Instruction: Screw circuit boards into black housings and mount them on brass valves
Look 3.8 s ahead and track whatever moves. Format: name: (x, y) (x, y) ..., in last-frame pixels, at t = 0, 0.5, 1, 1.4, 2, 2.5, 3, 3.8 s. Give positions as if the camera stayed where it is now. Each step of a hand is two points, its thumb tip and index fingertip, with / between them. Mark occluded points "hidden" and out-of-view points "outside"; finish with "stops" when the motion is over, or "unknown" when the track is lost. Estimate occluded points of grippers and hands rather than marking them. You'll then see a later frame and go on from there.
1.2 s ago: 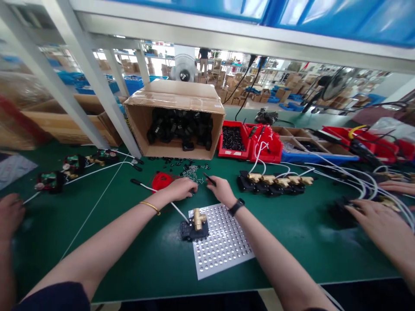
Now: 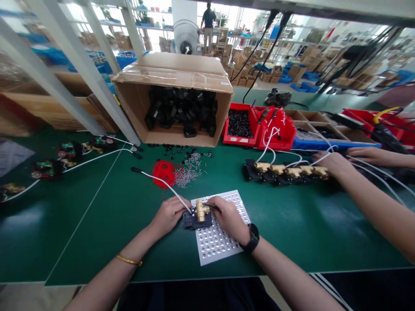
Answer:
black tweezers: (211, 206) (210, 165) (210, 163) (205, 163) (227, 221) (216, 231) (213, 218) hidden
left hand: (187, 208)/(193, 211) (181, 202)/(190, 196) (184, 192)/(186, 195) (175, 226)/(175, 226) (192, 232)/(192, 235) (195, 229)/(187, 237) (189, 231)/(189, 211) (171, 181)/(175, 178)
right hand: (214, 207)/(207, 208) (209, 175)/(209, 174) (205, 169)/(208, 169) (207, 174)/(205, 172) (216, 224)/(216, 225) (218, 231)/(210, 231) (210, 231)/(208, 202) (204, 231)/(201, 208)

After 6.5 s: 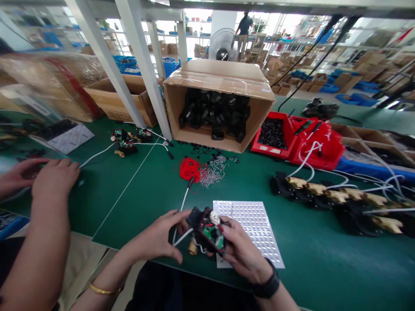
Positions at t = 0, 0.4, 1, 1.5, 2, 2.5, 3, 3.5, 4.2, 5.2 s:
black housing with brass valve and white cable: (207, 232) (303, 253) (213, 225) (205, 232) (218, 252) (215, 249) (209, 216) (208, 215) (207, 213) hidden
black tweezers: hidden (341, 238) (231, 219) (279, 244) (247, 238) (251, 239) (249, 231) (238, 222) (239, 222) (261, 216)
left hand: (186, 255)/(194, 213) (196, 176)/(201, 176) (191, 253)/(188, 203) (200, 240)/(203, 218) (211, 283)/(223, 237) (210, 279)/(218, 241) (212, 234)/(202, 203) (214, 232)/(203, 201) (214, 229)/(203, 200) unknown

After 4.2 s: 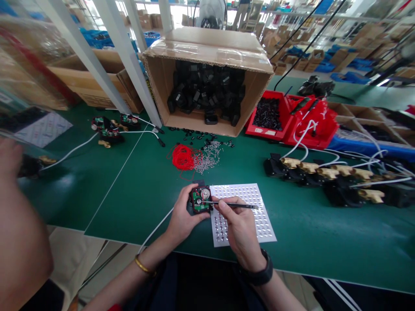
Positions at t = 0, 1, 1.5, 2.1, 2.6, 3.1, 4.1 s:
black housing with brass valve and white cable: (200, 200) hidden hidden (220, 205) (226, 207) (210, 198) (212, 199)
black plastic housing cover: hidden (210, 111) (254, 205) (259, 204) (234, 205) (217, 200) (216, 199)
black tweezers: (233, 205) (255, 197) (264, 195) hidden hidden (233, 201) hidden
right hand: (220, 203)/(224, 203) (206, 113)/(208, 113) (258, 197)/(259, 206) (261, 197)/(250, 202) (233, 208)/(229, 188) (216, 210)/(216, 196) (215, 214)/(212, 186)

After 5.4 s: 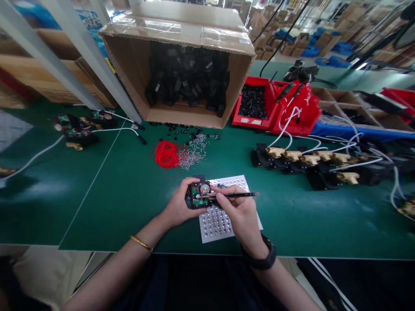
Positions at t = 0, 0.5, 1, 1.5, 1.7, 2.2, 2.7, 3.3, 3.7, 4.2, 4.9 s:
black housing with brass valve and white cable: (198, 194) (199, 196) (198, 195) (194, 197) (204, 204) (199, 200) (199, 198) (217, 189) (196, 211) stops
black plastic housing cover: (219, 192) (219, 192) (219, 192) (227, 198) (225, 198) (206, 202) (200, 202) (216, 196) (196, 219) stops
black tweezers: (233, 195) (230, 188) (276, 188) hidden hidden hidden (217, 200) (210, 175) (206, 163) (203, 151) (218, 186)
left hand: (206, 210)/(198, 182) (206, 212)/(198, 183) (205, 210)/(197, 183) (205, 212)/(193, 182) (210, 219)/(204, 187) (205, 213)/(201, 186) (193, 189)/(194, 176) (127, 182)/(136, 188) (163, 159)/(165, 160) (198, 163)/(200, 160) (154, 196)/(152, 193)
right hand: (217, 195)/(218, 193) (216, 192)/(218, 192) (259, 185)/(250, 186) (222, 198)/(224, 184) (233, 197)/(222, 185) (203, 211)/(209, 182) (198, 211)/(200, 194) (226, 203)/(220, 189) (218, 224)/(205, 219) (203, 156)/(199, 156) (209, 195)/(209, 192)

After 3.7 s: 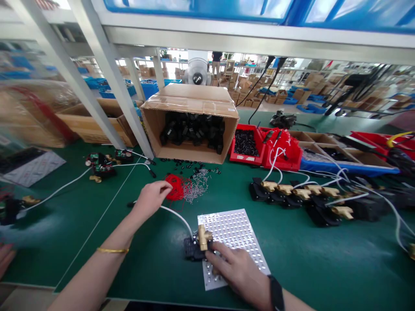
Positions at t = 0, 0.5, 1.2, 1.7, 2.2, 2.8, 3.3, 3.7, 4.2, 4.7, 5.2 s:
black housing with brass valve and white cable: (199, 244) (199, 244) (199, 244) (199, 242) (200, 243) (191, 240) stops
black plastic housing cover: (199, 252) (199, 252) (199, 252) (199, 252) (200, 252) (191, 248) (192, 248) (192, 248) stops
black tweezers: (208, 195) (205, 184) (219, 218) (214, 231) (214, 246) (208, 244) (210, 185) (222, 220) (218, 257) (210, 258) (200, 246)
left hand: (172, 190)/(174, 192) (202, 195)/(203, 193) (162, 226)/(160, 223) (179, 228)/(179, 224) (191, 232)/(192, 236) (180, 227)/(187, 230) (180, 231)/(185, 233) (177, 236)/(185, 233) (156, 242)/(154, 233) (157, 243)/(152, 248) (159, 245)/(159, 242)
right hand: (221, 260)/(208, 253) (206, 189)/(202, 189) (211, 227)/(211, 224) (215, 233)/(207, 232) (211, 263)/(206, 229) (203, 252)/(201, 225) (208, 189)/(209, 189) (213, 222)/(210, 218) (211, 251)/(208, 253) (210, 256)/(205, 259) (198, 257)/(197, 229)

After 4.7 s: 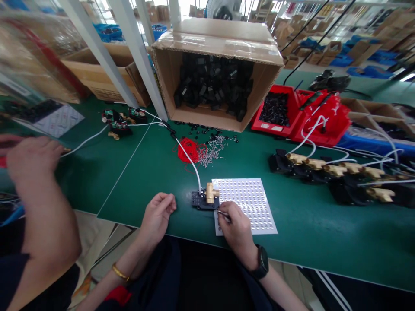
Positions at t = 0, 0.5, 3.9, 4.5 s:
black housing with brass valve and white cable: (206, 199) (204, 199) (319, 196) (319, 196)
black housing with brass valve and white cable: (119, 126) (119, 126) (143, 180) (173, 196)
black plastic housing cover: (206, 206) (204, 206) hidden (313, 204)
black tweezers: (224, 214) (214, 204) (204, 186) (199, 195)
left hand: (175, 196)/(171, 200) (177, 198)/(176, 196) (152, 179)/(133, 179) (181, 205)/(170, 184)
right hand: (224, 212)/(219, 215) (212, 212)/(212, 189) (189, 191)/(184, 186) (183, 205)/(183, 191)

